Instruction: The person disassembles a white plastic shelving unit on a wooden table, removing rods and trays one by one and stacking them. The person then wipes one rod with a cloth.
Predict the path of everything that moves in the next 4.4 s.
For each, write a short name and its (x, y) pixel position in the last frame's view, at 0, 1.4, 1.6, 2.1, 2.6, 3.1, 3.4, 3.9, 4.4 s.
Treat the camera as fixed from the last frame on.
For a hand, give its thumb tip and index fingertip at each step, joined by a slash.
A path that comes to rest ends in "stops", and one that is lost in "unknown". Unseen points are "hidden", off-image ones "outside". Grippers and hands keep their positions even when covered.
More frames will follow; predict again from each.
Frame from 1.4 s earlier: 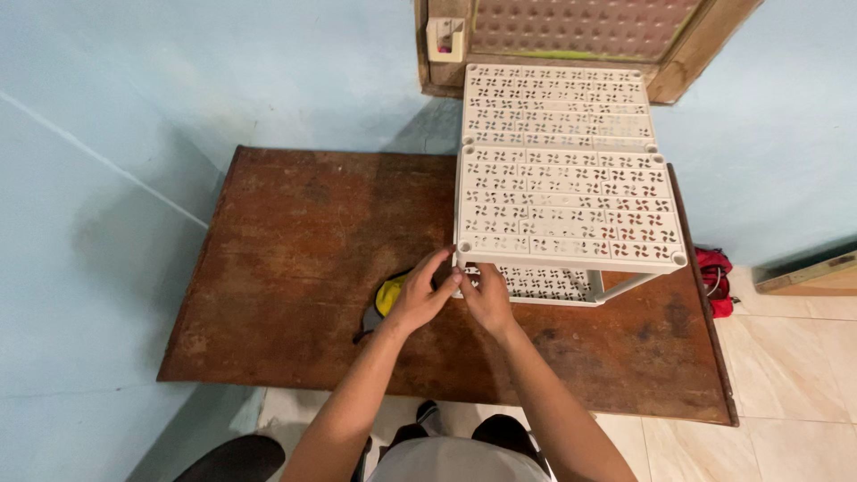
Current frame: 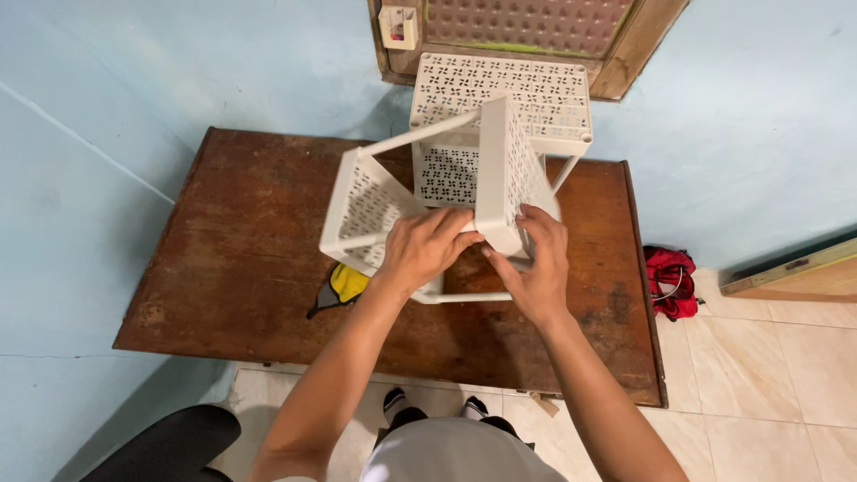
white perforated top tray: (513, 174) (502, 204) (499, 204) (503, 195) (489, 202) stops
white perforated bottom tray: (368, 217) (348, 208) (345, 208) (350, 205) (328, 186) (325, 192) (331, 193) stops
white plastic rod: (399, 236) (413, 237) (412, 234) (424, 233) (408, 225) (396, 231) (392, 237) (397, 236) (402, 235)
white plastic rod: (474, 297) (429, 288) (426, 288) (431, 282) (412, 282) stops
white plastic rod: hidden (409, 218) (402, 220) (426, 215) (401, 213) (374, 212) stops
left hand: (481, 237)/(468, 216) (493, 251)/(467, 239) (495, 252)/(465, 234) (497, 252)/(483, 228) (345, 229)/(327, 187) (330, 242)/(317, 194) (336, 245)/(321, 198) (329, 240)/(317, 197) (330, 239)/(315, 194)
right hand: (487, 251)/(520, 216) (491, 260)/(504, 223) (492, 260)/(506, 221) (497, 256)/(511, 208) (389, 245)/(390, 214) (330, 240)/(339, 218) (330, 234)/(340, 220) (330, 241)/(337, 218) (327, 233)/(339, 216)

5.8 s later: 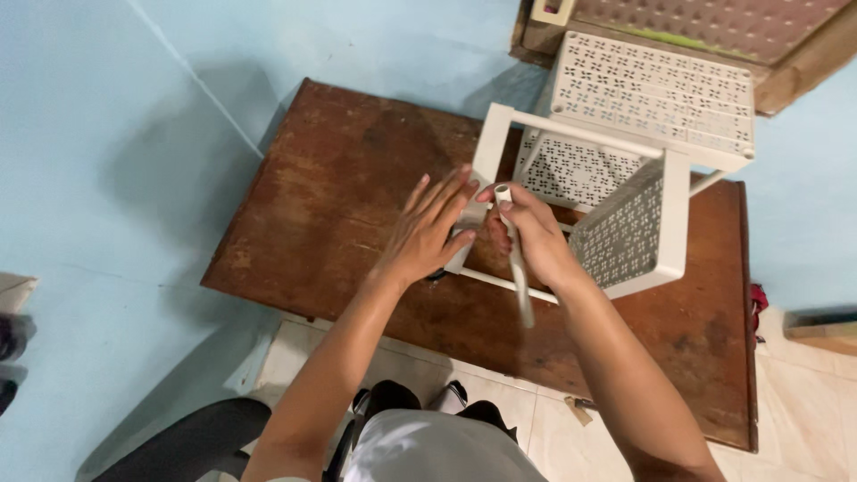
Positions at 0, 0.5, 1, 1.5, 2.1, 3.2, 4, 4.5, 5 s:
white perforated top tray: (631, 228) (631, 228) (631, 228) (631, 228) (631, 228) (631, 228) (509, 184) (474, 161) (470, 161)
white perforated bottom tray: (479, 181) (479, 181) (479, 181) (479, 181) (479, 181) (467, 175) (359, 140) (335, 107) (347, 111)
white plastic rod: (516, 254) (358, 223) (288, 190) (297, 188) (292, 176) stops
white plastic rod: (509, 285) (509, 285) (509, 285) (509, 285) (509, 285) (509, 285) (410, 267) (388, 230) (397, 208)
white plastic rod: (525, 215) (525, 215) (525, 215) (525, 215) (525, 215) (525, 215) (397, 180) (325, 156) (330, 162)
white plastic rod: (587, 135) (587, 135) (587, 135) (587, 135) (587, 135) (587, 135) (456, 80) (415, 73) (415, 106)
left hand: (472, 231)/(472, 182) (354, 238)/(353, 213) (288, 193)/(282, 186) (295, 194)/(296, 185) (288, 178)/(291, 167) (458, 248)/(443, 238) (360, 201)/(345, 175) (343, 162)/(327, 126) (345, 141)/(346, 125)
right hand: (503, 205)/(483, 203) (365, 188)/(358, 167) (293, 212)/(296, 201) (290, 202)/(302, 190) (306, 192)/(319, 185) (543, 302)/(553, 300) (470, 254)/(498, 237) (456, 198)/(480, 190) (458, 181)/(485, 182)

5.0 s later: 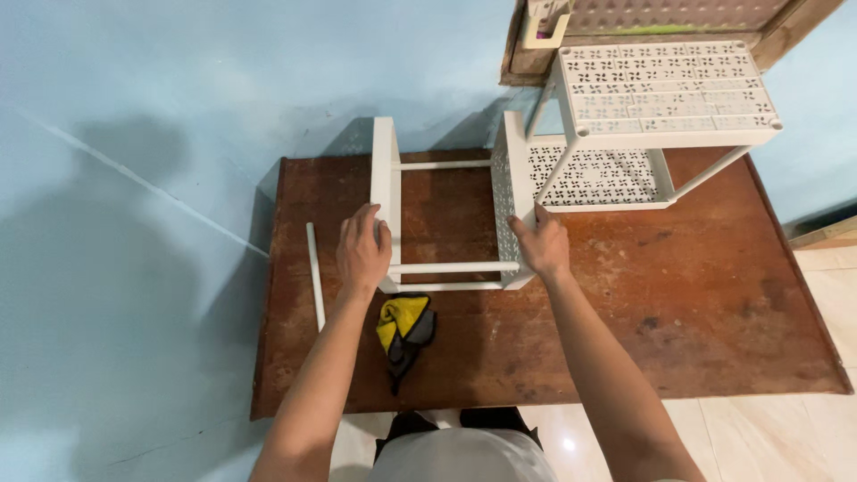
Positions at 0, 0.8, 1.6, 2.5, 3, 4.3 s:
white perforated top tray: (513, 195) (519, 182) (519, 183) (525, 183) (517, 188) (517, 188)
white perforated bottom tray: (386, 198) (404, 183) (404, 183) (404, 183) (404, 183) (378, 179)
white plastic rod: (453, 268) (455, 255) (449, 256) (454, 251) (465, 251) (465, 258)
white plastic rod: (450, 287) (416, 270) stops
left hand: (383, 224)/(377, 206) (523, 263)/(514, 245) (511, 259)/(492, 252) (524, 268)/(494, 256) (466, 267)/(466, 240) (382, 263)/(376, 225)
right hand: (512, 221)/(532, 210) (522, 267)/(527, 220) (518, 267)/(526, 223) (521, 265)/(532, 218) (529, 261)/(538, 212) (385, 260)/(391, 253)

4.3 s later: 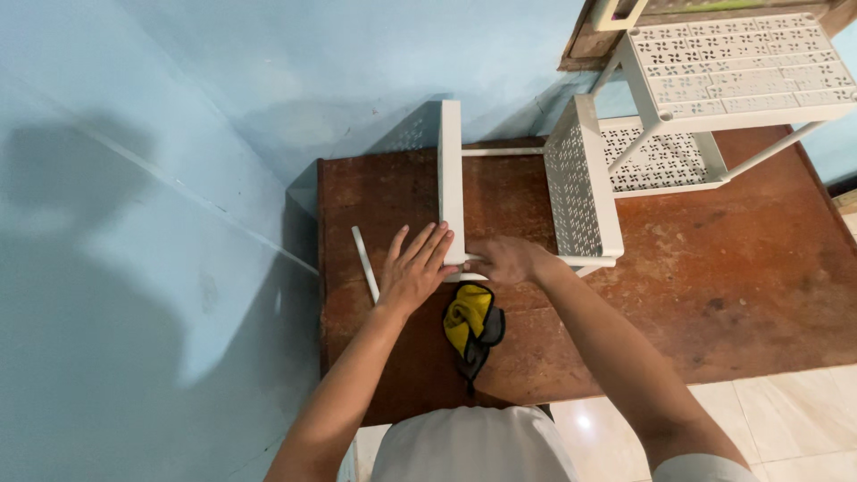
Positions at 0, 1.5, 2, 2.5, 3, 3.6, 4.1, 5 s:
white plastic rod: (367, 269) (367, 269) (367, 269) (349, 259) (339, 265) (326, 262) stops
white plastic rod: (540, 260) (415, 275) (404, 287) (370, 275) (345, 261) (335, 260) stops
white plastic rod: (479, 277) (479, 277) (479, 277) (479, 277) (479, 277) (479, 277) (479, 277) (502, 275)
left hand: (454, 271)/(449, 233) (427, 294)/(415, 280) (395, 299)/(384, 294) (354, 294)/(351, 278) (341, 294)/(336, 282) (325, 293)/(322, 281) (419, 298)/(424, 288) (449, 270)/(430, 268)
right hand: (462, 268)/(462, 260) (433, 294)/(427, 266) (410, 322)/(413, 300) (372, 305)/(376, 285) (349, 287)/(354, 272) (343, 292)/(349, 274) (459, 308)/(455, 295) (542, 287)/(518, 265)

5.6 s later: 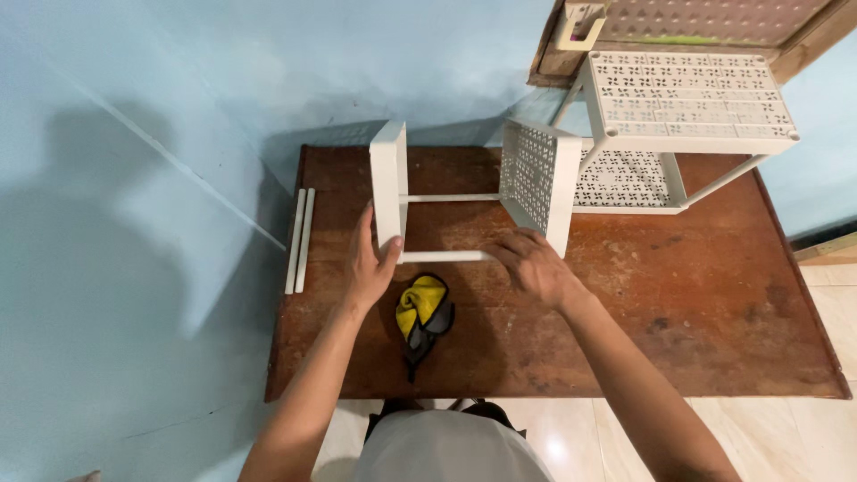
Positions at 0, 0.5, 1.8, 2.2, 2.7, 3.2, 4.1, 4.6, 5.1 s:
white perforated bottom tray: (390, 187) (372, 172) (395, 159) (395, 159) (395, 159) (395, 159) (370, 163) stops
white plastic rod: (462, 256) (455, 220) (453, 202) (450, 197) (455, 205) (473, 195) (462, 211) (475, 226) (418, 236)
white plastic rod: (453, 198) (445, 248) (447, 257) stops
left hand: (399, 240)/(373, 203) (374, 191)/(353, 155) (533, 218)/(517, 199) (529, 220)/(499, 202) (533, 234)/(505, 214) (443, 220)/(451, 193) (366, 209)/(363, 171) (371, 209)/(367, 170) (369, 229)/(366, 199)
right hand: (509, 261)/(488, 246) (504, 226)/(479, 210) (530, 226)/(550, 177) (528, 224)/(548, 185) (538, 229)/(552, 179) (531, 220)/(541, 183) (379, 204)/(382, 185) (379, 198)/(398, 189) (422, 202)/(401, 179)

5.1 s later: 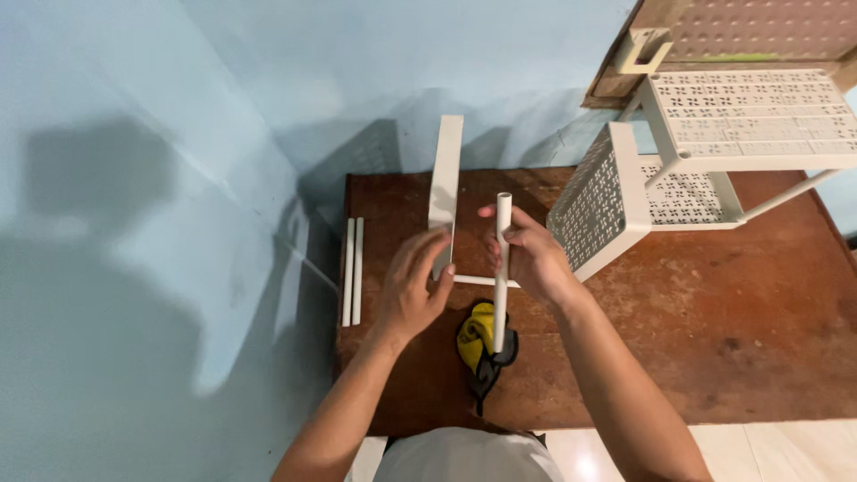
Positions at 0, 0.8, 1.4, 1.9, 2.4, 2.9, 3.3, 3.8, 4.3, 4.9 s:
white perforated top tray: (599, 201) (599, 201) (599, 201) (599, 201) (599, 201) (599, 201) (600, 202) (600, 207) (569, 234) (567, 231)
white perforated bottom tray: (445, 190) (445, 190) (445, 190) (445, 190) (445, 190) (445, 190) (450, 197) (462, 210) (450, 232) (442, 223)
white plastic rod: (502, 273) (382, 296) (377, 284) (371, 277) (364, 272) stops
white plastic rod: (489, 281) (489, 281) (489, 281) (489, 281) (489, 281) (489, 281) (508, 286) (517, 313) (510, 304) (515, 297)
left hand: (453, 267)/(449, 238) (401, 316)/(390, 305) (357, 313)/(352, 294) (359, 315)/(353, 292) (388, 325)/(390, 314) (451, 283)/(423, 256) (455, 271)/(434, 260) (457, 266)/(434, 251) (448, 244)/(428, 246) (510, 278)/(507, 246)
right hand: (509, 239)/(484, 217) (410, 342)/(405, 320) (380, 322)/(387, 304) (375, 313)/(381, 296) (416, 325)/(418, 317) (572, 306)/(592, 292) (576, 276)/(589, 261) (589, 269)/(608, 245) (579, 246)/(588, 234) (588, 261)/(604, 237)

